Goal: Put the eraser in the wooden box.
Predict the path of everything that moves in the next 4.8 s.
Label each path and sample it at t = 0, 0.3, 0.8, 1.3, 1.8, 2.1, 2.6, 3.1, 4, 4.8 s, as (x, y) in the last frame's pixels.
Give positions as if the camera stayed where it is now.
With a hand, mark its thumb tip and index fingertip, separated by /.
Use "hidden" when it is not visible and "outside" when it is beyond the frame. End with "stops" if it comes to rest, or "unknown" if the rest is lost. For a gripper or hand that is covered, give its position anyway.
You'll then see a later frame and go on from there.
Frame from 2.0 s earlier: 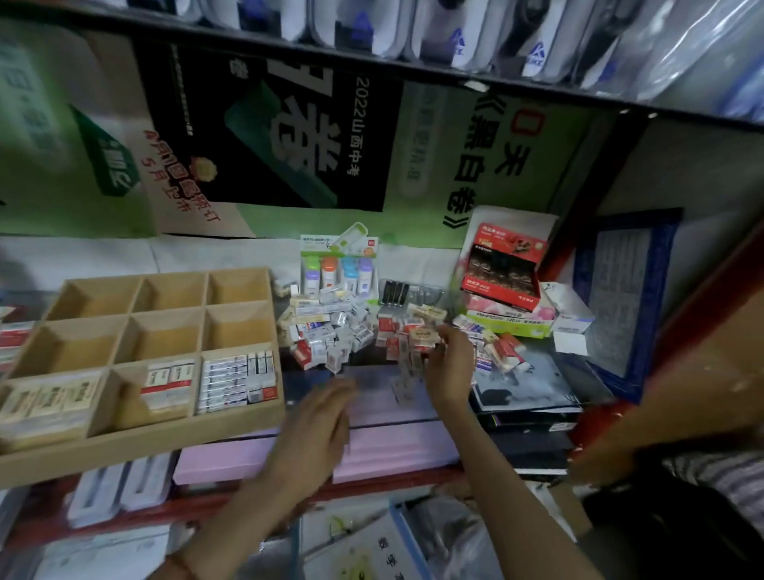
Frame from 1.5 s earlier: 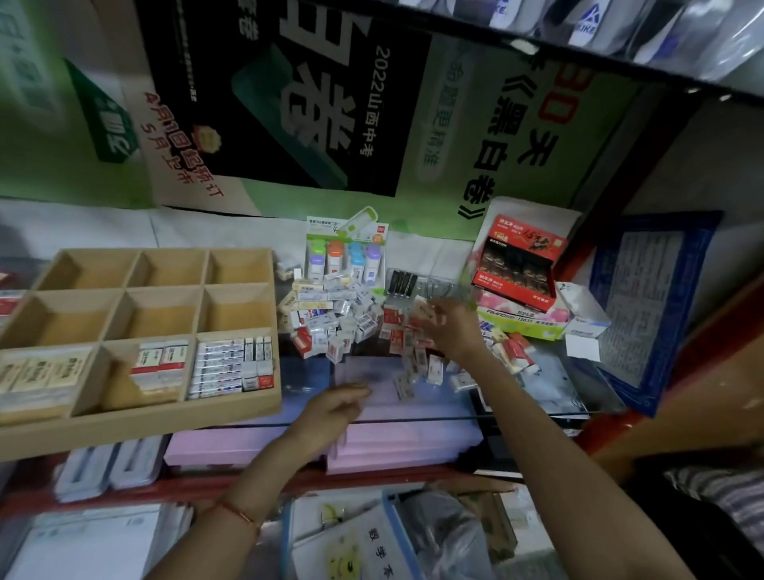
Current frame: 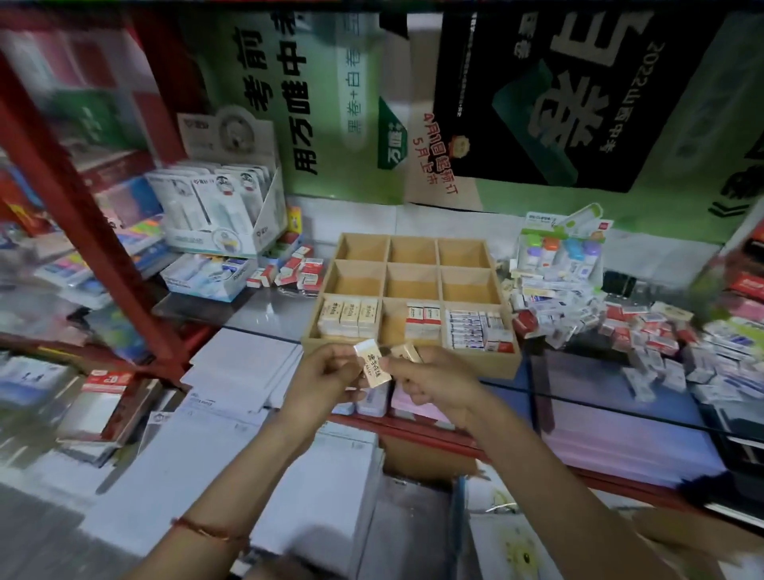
cream eraser: (372, 362) (363, 347) (351, 340) (339, 333) (328, 327) (328, 327) (328, 327) (328, 327) hidden hidden
cream eraser: (407, 354) (405, 347) (353, 326) (351, 322) (361, 313) (337, 316) (335, 306) (343, 313) (334, 336) (337, 335)
left hand: (360, 361)/(365, 350) (358, 352)/(357, 335) (285, 328)/(297, 316) (319, 327)/(334, 329) (321, 328)/(333, 324) (300, 319)/(304, 299) (314, 311)/(315, 305) (318, 318)/(329, 310) (309, 330)/(312, 312) (330, 338)/(326, 330)
right hand: (380, 360)/(376, 367) (376, 348)/(374, 356) (333, 322)/(344, 322) (333, 316)/(348, 308) (359, 311)/(350, 294) (339, 314)/(330, 299) (335, 299)/(336, 294) (346, 307)/(339, 295) (334, 326)/(328, 318) (334, 337)/(329, 316)

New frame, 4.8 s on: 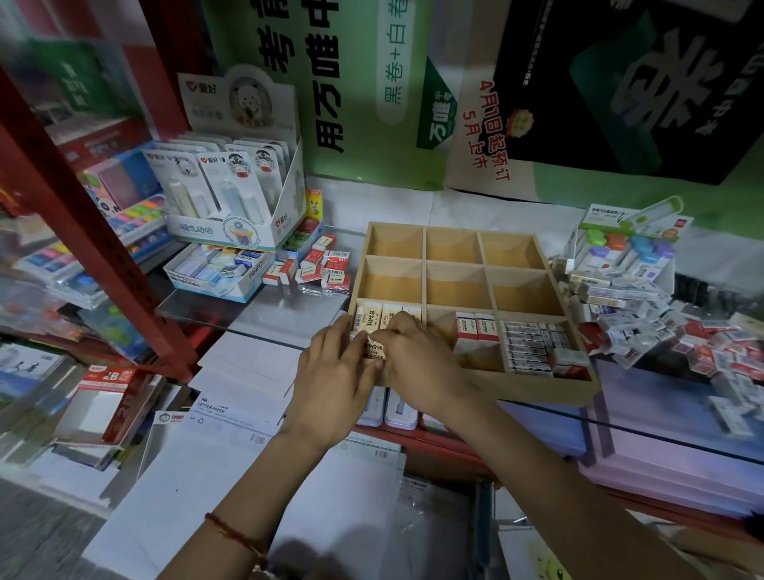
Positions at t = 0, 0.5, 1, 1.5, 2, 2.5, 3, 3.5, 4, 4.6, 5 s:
red and white eraser: hidden hidden hidden hidden hidden hidden (757, 327) (749, 332) (653, 410) (491, 338) (442, 337)
left hand: (372, 359)/(363, 344) (365, 376)/(361, 350) (370, 384)/(346, 330) (366, 388)/(347, 326) (573, 422)/(567, 383) (673, 448)/(660, 403) (638, 433)/(642, 397) (663, 445)/(652, 428) (639, 415)/(667, 431) (425, 370)/(444, 372) (409, 365)/(433, 354)
right hand: (376, 356)/(368, 329) (384, 370)/(372, 359) (390, 341)/(392, 332) (426, 344)/(406, 316) outside/(746, 441) outside outside/(761, 332) (735, 338)/(730, 323) (679, 403)/(657, 378) (490, 350)/(497, 337) (446, 367)/(452, 350)

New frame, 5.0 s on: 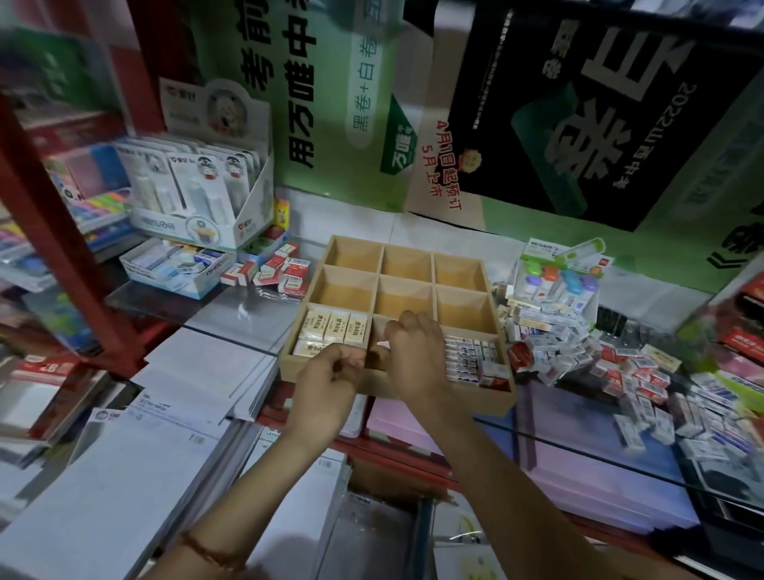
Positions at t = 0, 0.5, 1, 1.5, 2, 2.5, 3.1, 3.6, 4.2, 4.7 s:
red and white eraser: hidden hidden (519, 354) (519, 354) (516, 373) (524, 399) (407, 375) (394, 333) (398, 339) hidden
left hand: (345, 365)/(368, 356) (341, 364)/(362, 355) (491, 424)/(519, 406) (501, 432)/(530, 421) (508, 442)/(537, 434) (499, 452)/(527, 444) (401, 348)/(417, 365) (353, 330)/(371, 339) (377, 347)/(380, 320) (384, 346)/(387, 320)
right hand: (385, 373)/(391, 357) (380, 336)/(385, 322) (633, 419)/(619, 426) (523, 399)/(506, 351) (530, 399)/(520, 370) (518, 401)/(532, 394) (406, 387)/(401, 352) (385, 343)/(391, 309) (383, 339)/(388, 338) (392, 358)/(395, 356)

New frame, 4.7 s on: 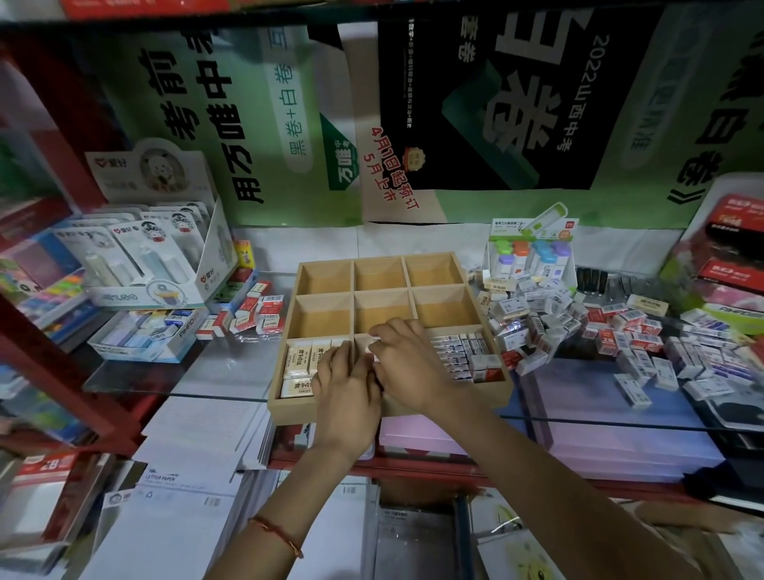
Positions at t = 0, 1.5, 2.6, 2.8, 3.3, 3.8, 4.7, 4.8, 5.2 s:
red and white eraser: hidden hidden (264, 339) (289, 314) (390, 368) (370, 353) stops
red and white eraser: hidden hidden hidden hidden (396, 334) (419, 321) (403, 320) (402, 319) (397, 326)
left hand: (368, 366)/(367, 338) (267, 333)/(267, 303) (272, 340)/(262, 342) (299, 322)/(284, 305) (396, 377)/(401, 353) (375, 359)/(394, 345) (389, 312)/(398, 319) (394, 314)/(393, 317) (352, 334)/(355, 327)
right hand: (381, 375)/(384, 372) (364, 355)/(379, 303) (383, 340)/(389, 306) (394, 329)/(393, 306) (399, 326)/(396, 321) (430, 313)/(425, 313) (405, 331)/(404, 310) (402, 333)/(403, 312) (407, 329)/(404, 309)

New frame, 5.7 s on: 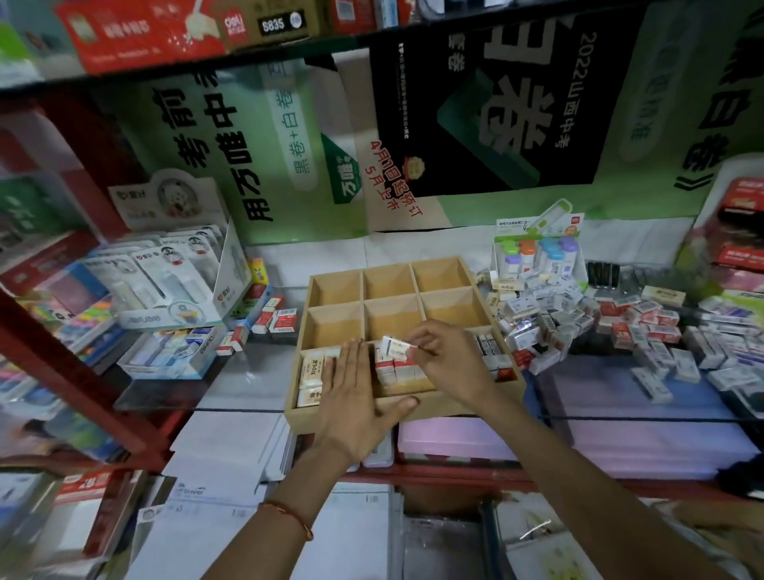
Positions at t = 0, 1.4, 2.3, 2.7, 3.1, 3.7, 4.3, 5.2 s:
red and white eraser: (398, 349) (384, 385) hidden hidden hidden hidden hidden hidden
red and white eraser: hidden hidden hidden hidden hidden hidden (294, 354) (367, 380)
left hand: (412, 401)/(362, 333) (404, 408)/(361, 338) (397, 414)/(366, 339) (391, 413)/(359, 336) (396, 401)/(363, 334) (272, 335)/(277, 291) (293, 351)/(291, 322) (363, 352)/(371, 383)
right hand: (409, 349)/(404, 340) (390, 382)/(395, 362) (384, 391)/(375, 362) (385, 362)/(394, 332) (387, 363)/(384, 341) (373, 353)/(387, 317) (375, 348)/(391, 316) (374, 390)/(359, 357)

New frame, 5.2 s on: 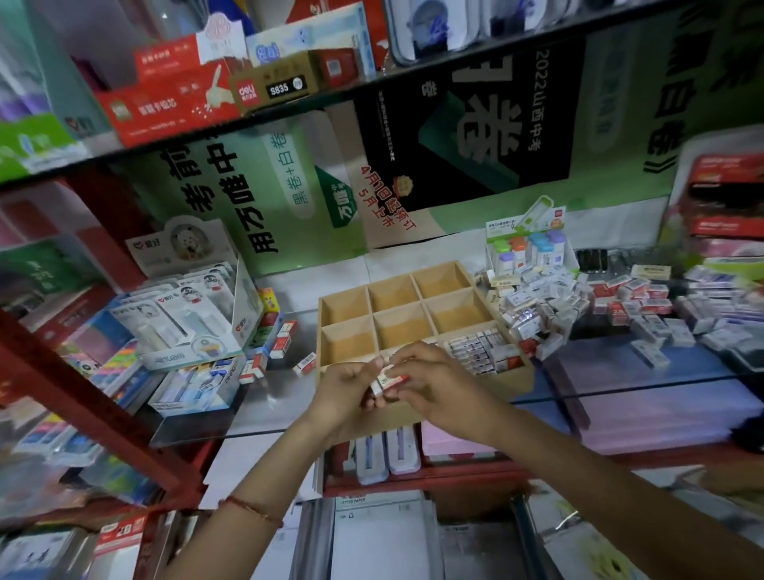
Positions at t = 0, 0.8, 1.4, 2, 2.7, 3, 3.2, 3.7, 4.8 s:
red and white eraser: (388, 381) (408, 386) (407, 391) hidden hidden hidden hidden hidden (399, 391)
red and white eraser: (259, 364) (259, 364) (259, 364) (259, 364) (268, 384) (272, 392) (269, 401) (311, 368) (414, 384)
red and white eraser: (247, 372) (247, 372) (247, 372) (247, 372) (258, 384) (262, 389) (260, 401) (313, 391) (353, 366)
left hand: (381, 357)/(392, 384) (411, 406)/(377, 360) (416, 409)/(377, 359) (269, 393)/(259, 361) (281, 380)/(266, 364) (277, 396)/(259, 385) (273, 403)/(255, 393) (320, 375)/(320, 365) (347, 366)/(347, 364)
right hand: (395, 389)/(378, 362) (426, 367)/(422, 355) (427, 381)/(409, 379) (393, 352)/(386, 348) (387, 347)/(389, 350) (391, 348)/(391, 353) (395, 347)/(393, 349) (355, 370)/(353, 346) (422, 379)/(411, 375)

